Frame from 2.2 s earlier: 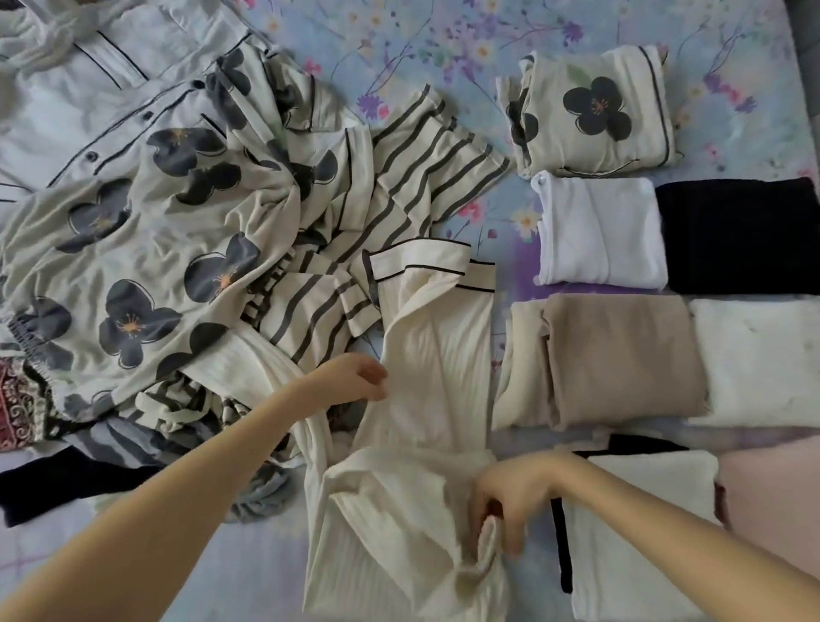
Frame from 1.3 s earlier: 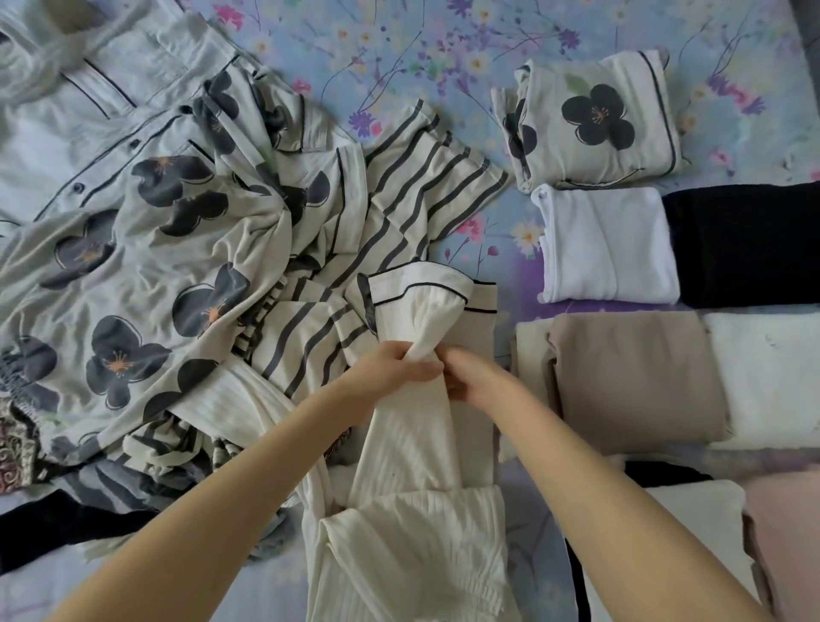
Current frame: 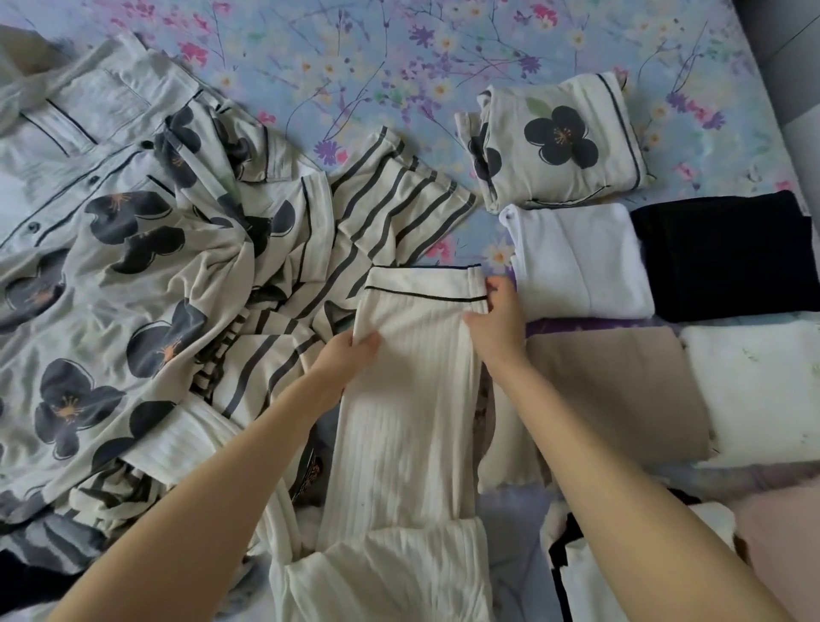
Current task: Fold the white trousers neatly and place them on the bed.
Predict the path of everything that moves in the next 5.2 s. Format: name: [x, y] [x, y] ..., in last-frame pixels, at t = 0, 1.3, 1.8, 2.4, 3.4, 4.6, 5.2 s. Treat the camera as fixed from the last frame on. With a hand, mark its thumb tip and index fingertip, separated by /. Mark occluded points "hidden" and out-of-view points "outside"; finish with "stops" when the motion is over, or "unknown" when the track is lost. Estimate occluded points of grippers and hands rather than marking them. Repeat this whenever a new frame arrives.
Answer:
cream-white ribbed trousers: [404, 455] [412, 545] outside outside [425, 488] outside [413, 613]
left hand: [379, 333]/[378, 340] outside/[374, 611] outside outside [380, 375]/[392, 351] outside [334, 616]/[310, 583]
right hand: [468, 317]/[472, 292] outside outside outside/[486, 568] [483, 383]/[476, 362] outside [489, 598]/[505, 561]

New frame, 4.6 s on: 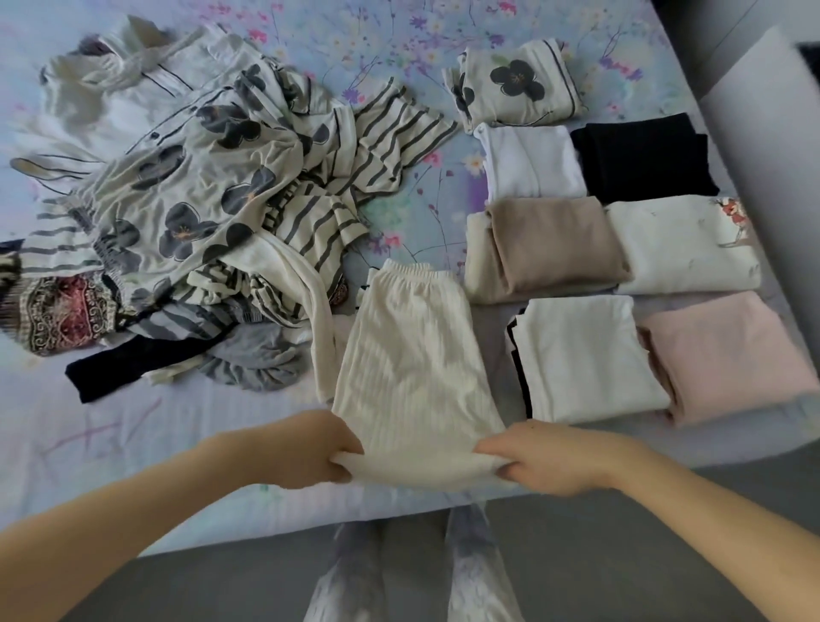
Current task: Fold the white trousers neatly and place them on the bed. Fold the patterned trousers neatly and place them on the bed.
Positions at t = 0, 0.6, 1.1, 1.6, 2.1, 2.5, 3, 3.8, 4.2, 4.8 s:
cream-white ribbed trousers: [416, 378] [413, 374] [418, 382] [430, 395] [431, 391] [445, 296] [533, 167] [495, 97] [517, 81] [527, 78]
black-flower patterned trousers: [192, 192] [192, 192] [192, 192] [192, 192] [192, 192] [192, 192] [192, 192] [192, 192] [192, 192] [192, 174]
left hand: [350, 464]/[342, 474] [358, 367]/[342, 350] [369, 469]/[388, 445] [390, 350]/[376, 342] [420, 381]/[395, 378] [449, 289]/[431, 286] [523, 144]/[512, 137] [474, 87]/[457, 89] [398, 122]/[393, 112] [218, 202]/[228, 190]
right hand: [496, 465]/[498, 473] [466, 364]/[478, 345] [472, 443]/[451, 437] [475, 348]/[472, 332] [471, 391]/[474, 400] [507, 314]/[487, 313] [614, 138]/[622, 133] [508, 81]/[512, 64] [480, 100]/[481, 85] [321, 186]/[317, 176]

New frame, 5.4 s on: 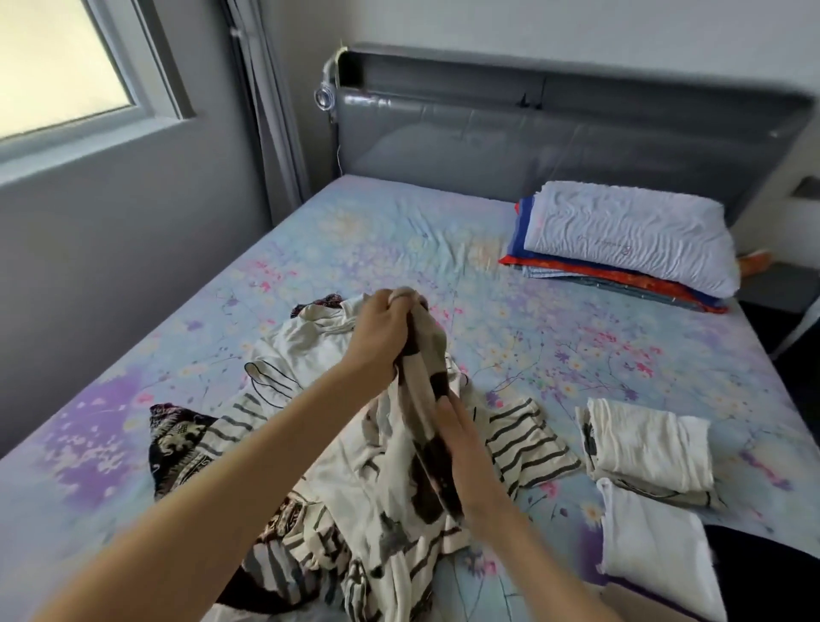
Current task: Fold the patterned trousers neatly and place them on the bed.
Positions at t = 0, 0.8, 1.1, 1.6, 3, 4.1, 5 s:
black-flower patterned trousers: [413, 423] [606, 387] [638, 446] [763, 556] [625, 407] [571, 528] [714, 424]
left hand: [406, 296]/[424, 305] [734, 270]/[708, 259] outside unknown
right hand: [426, 394]/[422, 378] outside outside unknown

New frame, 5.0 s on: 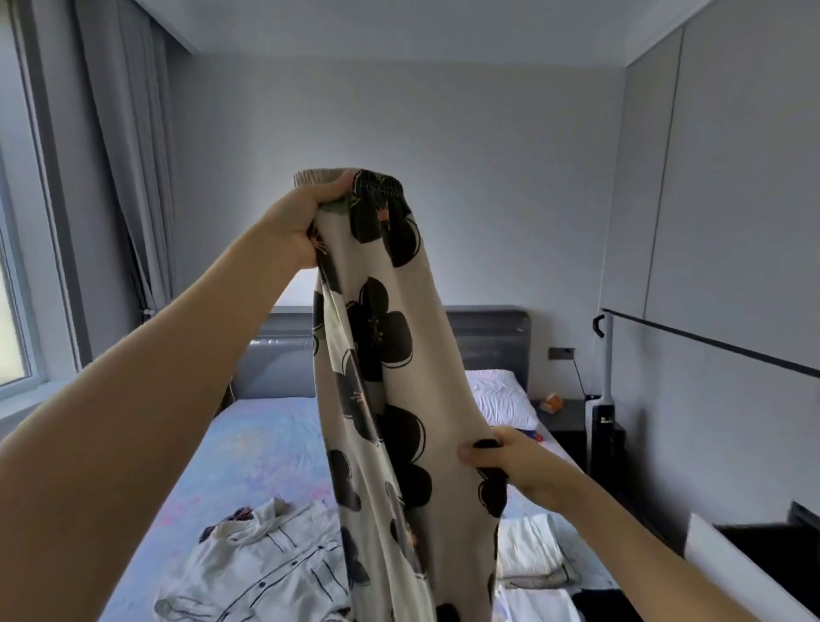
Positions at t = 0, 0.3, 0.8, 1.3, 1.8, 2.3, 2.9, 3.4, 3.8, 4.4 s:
black-flower patterned trousers: [400, 423] [395, 470] [433, 466] [424, 505] [421, 495] [418, 536] [369, 583] [371, 589] [393, 598] [430, 500]
left hand: [359, 180]/[367, 193] [325, 260]/[320, 274] [272, 375]/[307, 376] [348, 461]/[402, 488] [368, 438]/[375, 446] [388, 457]/[386, 450] [353, 455]/[355, 459] [332, 470]/[336, 470] [337, 484]/[318, 493] [362, 480]/[366, 478]
right hand: [454, 454]/[450, 458] [471, 450]/[454, 450] [443, 340]/[428, 348] [449, 352]/[436, 364] [472, 357]/[461, 364] [489, 407]/[492, 416] [450, 557]/[439, 550] [465, 524]/[458, 530] [463, 513]/[469, 500] [494, 483]/[495, 460]

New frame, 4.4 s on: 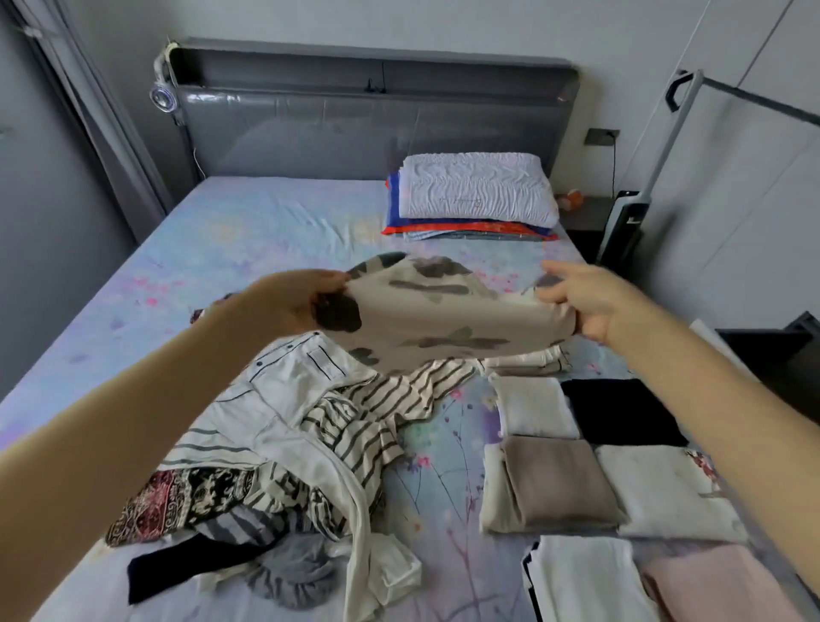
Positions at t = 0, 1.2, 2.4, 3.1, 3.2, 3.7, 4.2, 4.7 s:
black-flower patterned trousers: [442, 314] [421, 548] [430, 507] [434, 525] [435, 522] outside outside outside
left hand: [347, 285]/[353, 284] [401, 468]/[395, 461] [395, 592]/[399, 577] outside/[369, 609] [353, 600]/[372, 594] outside [359, 619]/[356, 599] outside
right hand: [533, 297]/[535, 266] [451, 482]/[462, 478] [447, 580]/[452, 583] outside/[483, 621] [514, 612]/[494, 598] outside outside/[496, 600] outside

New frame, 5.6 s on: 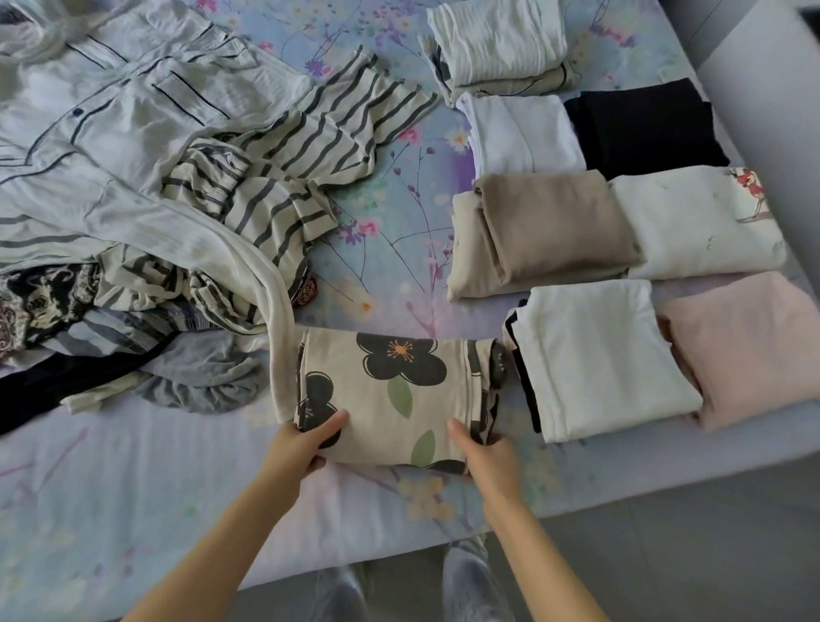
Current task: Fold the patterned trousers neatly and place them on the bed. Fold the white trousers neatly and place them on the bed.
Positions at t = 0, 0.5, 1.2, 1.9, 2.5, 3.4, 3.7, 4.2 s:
black-flower patterned trousers: [395, 398] [391, 342] [496, 92] [475, 92] [500, 71] stops
white shirt with black piping: [109, 115] [109, 115] [109, 115] [109, 115] [109, 115] [138, 131] [130, 123] [151, 141]
left hand: [346, 413]/[337, 421] [364, 314]/[368, 309] outside [454, 34]/[446, 44] [273, 184]/[265, 178] [87, 213]/[93, 226] [91, 209]/[88, 224] [73, 221]/[68, 221]
right hand: [444, 420]/[462, 438] [466, 358]/[466, 359] [595, 5]/[596, 5] outside [364, 136]/[368, 140] [129, 234]/[148, 196] [173, 241]/[160, 243] [70, 142]/[110, 138]

